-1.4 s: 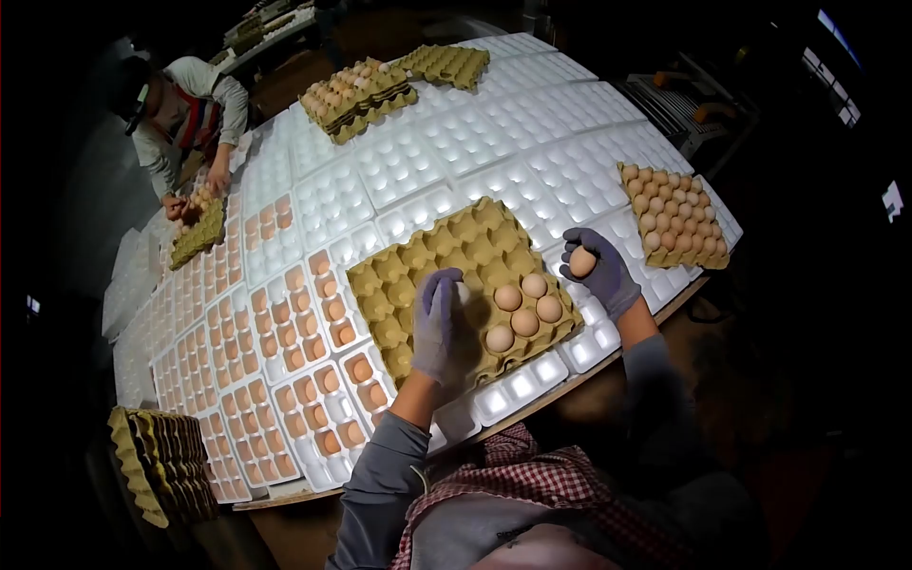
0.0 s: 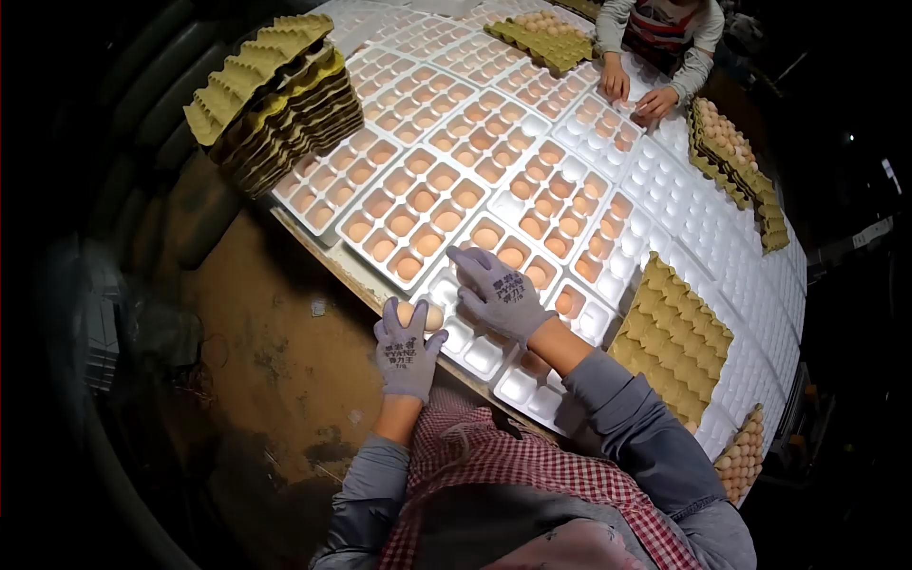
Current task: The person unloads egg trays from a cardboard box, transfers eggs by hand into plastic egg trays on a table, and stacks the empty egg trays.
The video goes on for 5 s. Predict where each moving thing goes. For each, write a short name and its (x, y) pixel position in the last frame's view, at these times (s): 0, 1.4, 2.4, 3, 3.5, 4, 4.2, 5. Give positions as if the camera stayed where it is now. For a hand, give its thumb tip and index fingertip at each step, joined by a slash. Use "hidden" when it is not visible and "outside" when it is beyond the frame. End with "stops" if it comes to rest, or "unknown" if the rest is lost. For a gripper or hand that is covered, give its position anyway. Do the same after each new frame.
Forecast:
empty yellow pulp egg tray: (670, 343) (670, 343) (523, 71) (246, 74) stops
yellow pulp tray of eggs: hidden hidden (681, 356) (659, 364) (669, 366) (686, 404) stops
pale eggs: (419, 315) (490, 342) hidden hidden hidden hidden hidden hidden
pair of eggs, brown and pale: hidden hidden hidden (579, 410) (579, 410) (579, 410) (573, 421) (609, 403)
handful of brown and pale eggs: hidden hidden hidden hidden hidden hidden (691, 464) (724, 444)
left hand: (442, 334)/(424, 305) (496, 349)/(500, 324) (382, 140)/(352, 103) (542, 261)/(531, 212) (652, 360)/(642, 333) (669, 420)/(675, 399) (649, 458)/(666, 438) (675, 459)/(695, 443)
right hand: (465, 294)/(455, 267) (689, 442)/(708, 411) (740, 366)/(768, 348) (701, 404)/(715, 406) (721, 396)/(712, 398) (714, 439)/(727, 431) (678, 469)/(694, 448) (714, 449)/(724, 424)

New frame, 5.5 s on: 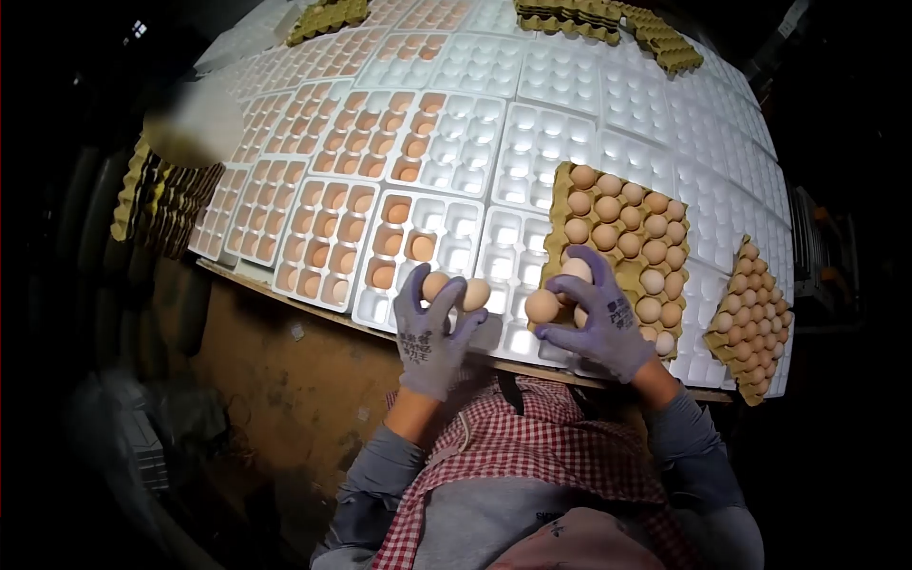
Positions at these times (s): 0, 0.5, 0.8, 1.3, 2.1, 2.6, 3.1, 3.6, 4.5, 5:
pair of eggs, brown and pale: (455, 291) (420, 257) hidden hidden hidden hidden hidden hidden hidden hidden
handful of brown and pale eggs: (561, 292) (434, 264) hidden hidden hidden hidden hidden hidden hidden hidden
brown eggs: hidden hidden (564, 289) (546, 255) (571, 212) (412, 168) (455, 146) (446, 157) (446, 157) hidden
brown eggs: hidden hidden hidden (658, 248) (638, 231) (467, 152) (472, 157) (477, 162) (477, 162) hidden
pair of brown eggs: hidden hidden hidden hidden hidden hidden (594, 160) (561, 153) (548, 151) (450, 105)
handful of brown and pale eggs: hidden hidden hidden hidden hidden hidden hidden (674, 212) (630, 158) (519, 134)
left hand: (479, 315)/(457, 284) (401, 252)/(398, 232) (491, 213)/(476, 184) (558, 278)/(552, 241) (566, 234)/(566, 205) (428, 182)/(418, 159) (490, 152)/(485, 129) (560, 168)/(559, 152) (566, 183)/(557, 153) (464, 119)/(452, 103)
right hand: (540, 332)/(551, 287) (434, 265)/(428, 236) (505, 314)/(498, 288) (648, 254)/(649, 229) (625, 254)/(632, 221) (465, 153)/(460, 135) (552, 184)/(546, 160) (673, 200)/(672, 190) (612, 175)/(619, 146) (508, 120)/(508, 108)

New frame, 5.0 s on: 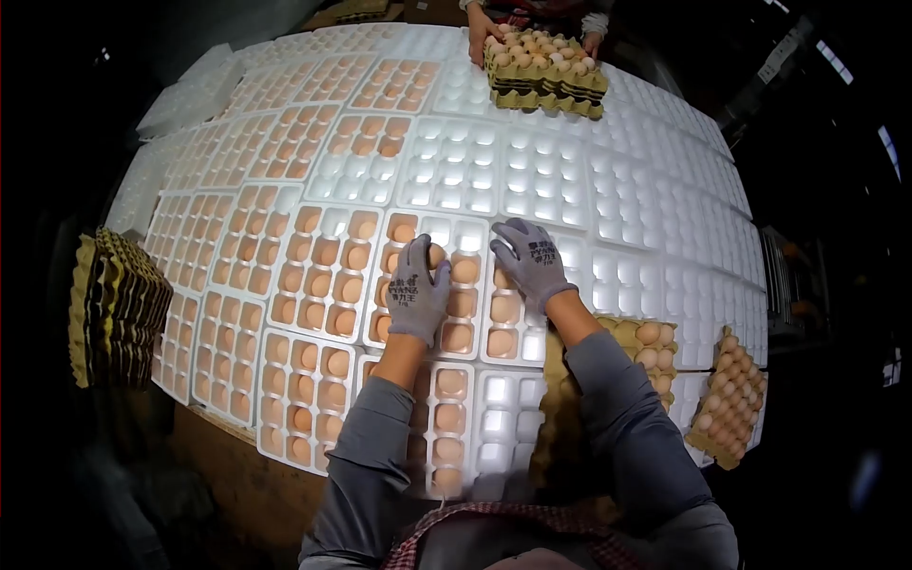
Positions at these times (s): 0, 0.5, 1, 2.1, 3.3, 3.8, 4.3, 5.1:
pair of brown eggs: (430, 256) (517, 250) hidden hidden hidden hidden hidden hidden
pair of brown eggs: hidden hidden (664, 331) (420, 272) (413, 175) hidden hidden hidden
handful of pale eggs: hidden hidden (701, 370) (607, 317) hidden hidden hidden hidden
pair of brown eggs: hidden hidden hidden hidden (680, 415) (704, 425) (712, 465) (512, 421)
handful of pale and brown eggs: hidden hidden hidden hidden (661, 421) (662, 430) (660, 470) (513, 478)
left hand: (446, 268)/(429, 243) (542, 268)/(545, 239) (662, 333)/(668, 318) (445, 295)/(428, 263) (431, 209)/(424, 184) (650, 428)/(657, 406) (648, 459)/(655, 440) (526, 480)/(514, 458)
right hand: (495, 258)/(493, 238) (657, 334)/(663, 315) (697, 352)/(692, 341) (602, 337)/(603, 312) (571, 408)/(582, 387) (686, 426)/(690, 414) (693, 457)/(689, 437) (513, 410)/(511, 388)

